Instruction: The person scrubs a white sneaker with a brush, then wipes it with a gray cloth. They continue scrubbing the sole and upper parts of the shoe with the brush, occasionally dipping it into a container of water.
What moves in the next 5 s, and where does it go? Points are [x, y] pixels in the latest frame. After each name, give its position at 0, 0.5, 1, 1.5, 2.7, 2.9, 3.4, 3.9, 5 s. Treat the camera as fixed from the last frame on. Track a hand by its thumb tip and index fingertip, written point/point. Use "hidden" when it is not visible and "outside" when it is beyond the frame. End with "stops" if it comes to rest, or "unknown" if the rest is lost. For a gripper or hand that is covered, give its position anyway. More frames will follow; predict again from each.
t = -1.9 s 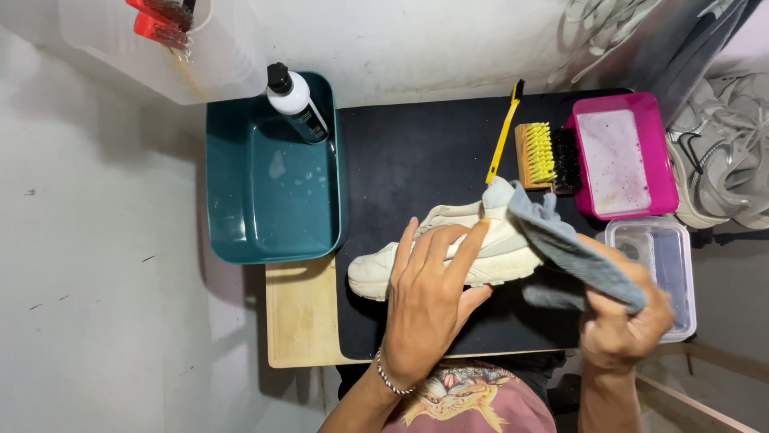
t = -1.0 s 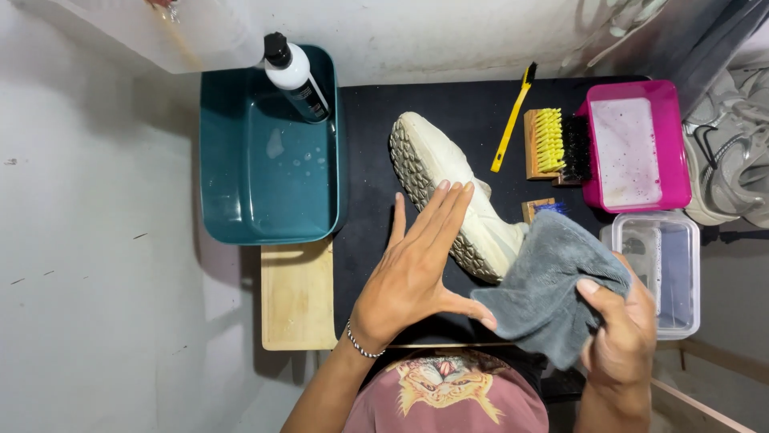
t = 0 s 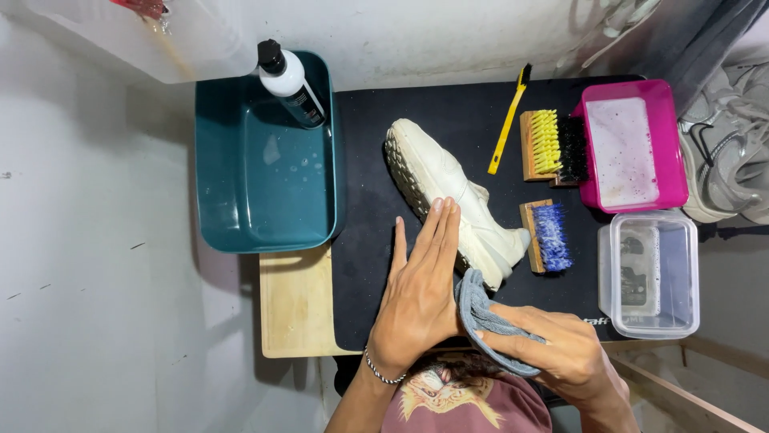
white sneaker: [453, 204] [439, 214] [433, 216] [435, 240] [427, 257] [429, 255] [439, 253] stops
gray cloth: [490, 322] [556, 287] [516, 291] [481, 335] [424, 99] [419, 107] stops
wooden brush with blue bristles: [546, 236] [546, 236] [546, 236] [546, 236] [546, 236] [546, 236] [546, 236] [664, 232] [759, 259]
left hand: [465, 284]/[457, 208] [442, 262]/[427, 224] [404, 191]/[367, 150] [418, 153]/[417, 125] [360, 140]/[420, 164] [364, 137]/[426, 156] [371, 139]/[432, 159] stops
right hand: [520, 349]/[485, 339] [602, 261]/[596, 237] [504, 271]/[504, 265] [479, 305]/[472, 292] [446, 117]/[489, 63] [490, 155]/[504, 115] [526, 265]/[584, 212] [630, 257]/[672, 226] [652, 278]/[728, 259]

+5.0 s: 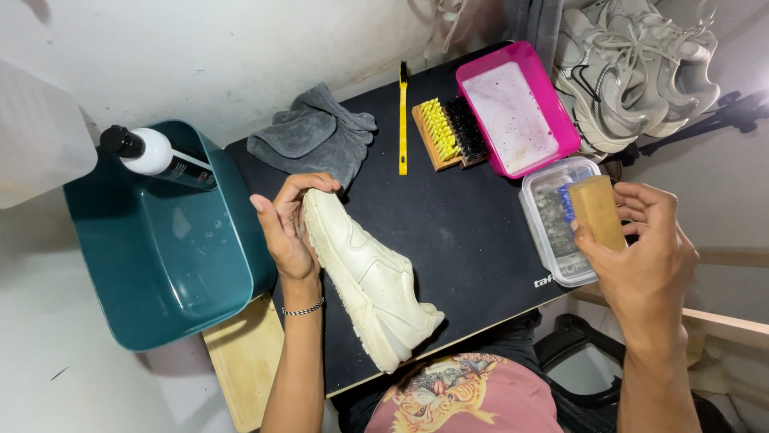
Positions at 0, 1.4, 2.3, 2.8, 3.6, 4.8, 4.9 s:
white sneaker: [369, 281] [363, 281] [365, 280] [353, 246] [345, 258] stops
wooden brush with blue bristles: [592, 216] [538, 247] [577, 253] [342, 337] [302, 290] [306, 305] [315, 328]
left hand: [252, 199]/[330, 191] [251, 199]/[331, 191] [272, 191]/[334, 203] [281, 162]/[329, 173] [287, 168]/[324, 183] stops
right hand: [574, 229]/[626, 191] [553, 236]/[574, 204] [613, 240]/[608, 222] [410, 309]/[407, 261] [363, 242]/[361, 207] [362, 260]/[362, 215] [379, 288]/[369, 242]

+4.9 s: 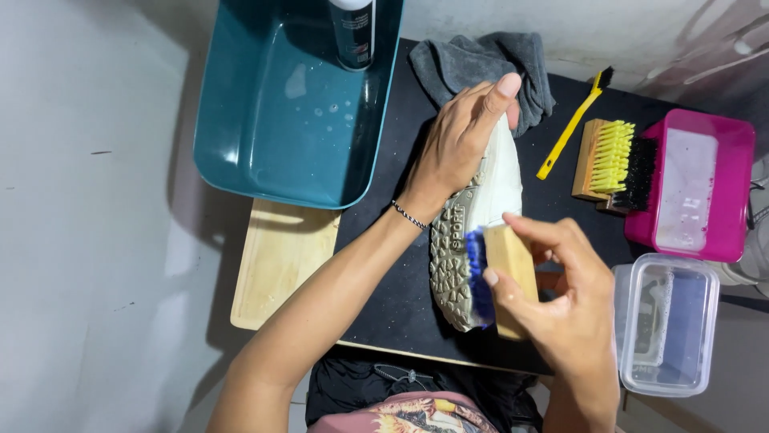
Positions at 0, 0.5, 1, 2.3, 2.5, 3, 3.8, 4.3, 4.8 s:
wooden brush with blue bristles: [501, 280] [501, 246] [507, 254] [502, 291] [500, 254] [500, 271] [502, 299] [510, 322] [504, 340]
right hand: [492, 271]/[508, 220] [491, 227]/[511, 188] [498, 231]/[515, 193] [499, 266]/[508, 236] [497, 229]/[510, 197] [491, 243]/[499, 216] [499, 272]/[508, 244] [508, 296]/[523, 271] [499, 327]/[525, 303]

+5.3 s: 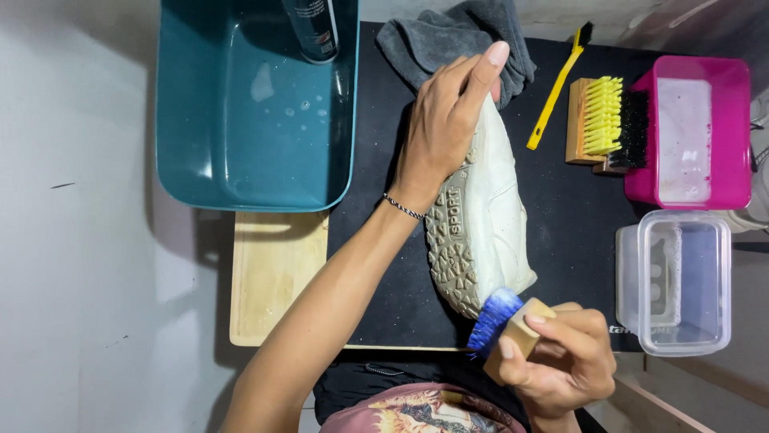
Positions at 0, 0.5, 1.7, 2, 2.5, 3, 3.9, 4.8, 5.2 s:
white sneaker: [478, 204] [476, 203] [484, 202] [491, 202] [495, 201] [500, 198] [495, 198] stops
wooden brush with blue bristles: [509, 333] [514, 324] [499, 224] [513, 324] [520, 323] [516, 277] [515, 257] [516, 286] [511, 211]
left hand: [497, 58]/[484, 109] [501, 56]/[483, 107] [502, 46]/[492, 102] [497, 43]/[497, 102] [501, 47]/[498, 105] [494, 39]/[502, 99] [498, 46]/[499, 101] [501, 43]/[498, 104] [504, 44]/[497, 103]
right hand: [505, 336]/[536, 321] [508, 306]/[531, 281] [485, 196]/[490, 166] [506, 300]/[508, 274] [509, 296]/[508, 270] [501, 269]/[518, 220] [496, 247]/[510, 202] [498, 279]/[505, 235] [500, 197]/[523, 155]

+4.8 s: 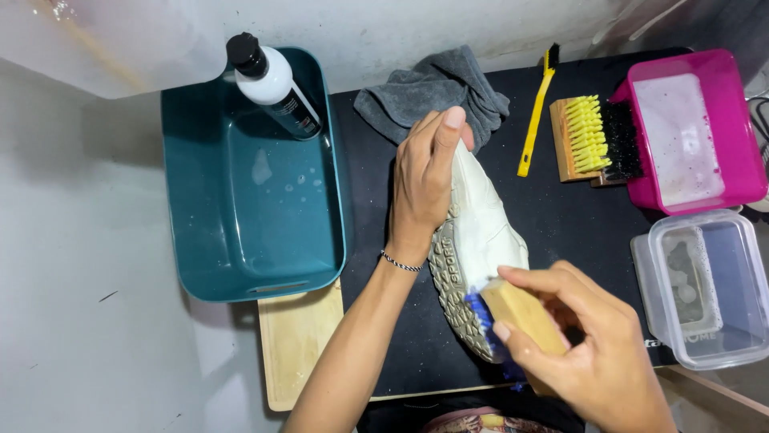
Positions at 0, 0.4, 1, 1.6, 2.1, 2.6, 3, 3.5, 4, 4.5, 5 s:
white sneaker: [476, 250] [478, 250] [482, 249] [482, 249] [478, 258] [473, 264] [474, 263] [466, 264] [463, 262] [468, 261] [480, 258]
wooden brush with blue bristles: [517, 332] [499, 257] [521, 316] [526, 367] [531, 360] [531, 362] [525, 293] [510, 300] [513, 305] [520, 335] [531, 375]
left hand: [451, 114]/[468, 156] [454, 114]/[466, 156] [448, 113]/[467, 157] [450, 121]/[467, 161] [452, 128]/[461, 164] [460, 134]/[454, 168] [468, 134]/[461, 166] [467, 135]/[456, 164] [465, 134]/[451, 164] [469, 132]/[452, 165] [471, 124]/[468, 163]
right hand: [498, 327]/[498, 281] [486, 246]/[501, 200] [511, 311]/[519, 261] [517, 382]/[558, 362] [526, 371]/[565, 351] [529, 372]/[562, 342] [522, 277]/[555, 240] [498, 274]/[516, 237] [499, 276]/[511, 243] [507, 303]/[522, 271] [518, 349]/[529, 316]

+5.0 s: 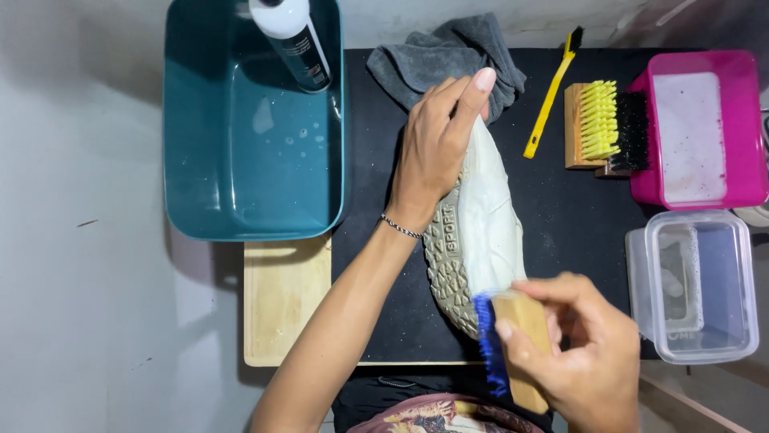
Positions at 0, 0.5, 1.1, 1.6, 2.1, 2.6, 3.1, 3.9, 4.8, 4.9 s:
white sneaker: [476, 226] [483, 224] [488, 222] [510, 212] [532, 228] [493, 268] [395, 299] [407, 297] [448, 283] [449, 284]
wooden brush with blue bristles: [513, 349] [520, 351] [536, 359] [652, 322] [694, 311] [726, 321] [581, 251] [542, 301] [558, 276] [557, 258]
left hand: [484, 81]/[475, 130] [483, 74]/[478, 127] [484, 71]/[481, 124] [400, 115]/[441, 127] [480, 278]/[414, 189] [440, 314]/[410, 292] [321, 349]/[316, 343] [338, 344]/[334, 335] [402, 338]/[420, 277] [405, 340]/[418, 279]
right hand: [503, 324]/[517, 292] [508, 331]/[507, 299] [529, 342]/[524, 305] [713, 312]/[660, 257] [751, 330]/[722, 260] outside/[753, 261] [601, 256]/[574, 226] [521, 332]/[519, 311] [542, 278]/[540, 265] [549, 248]/[543, 241]

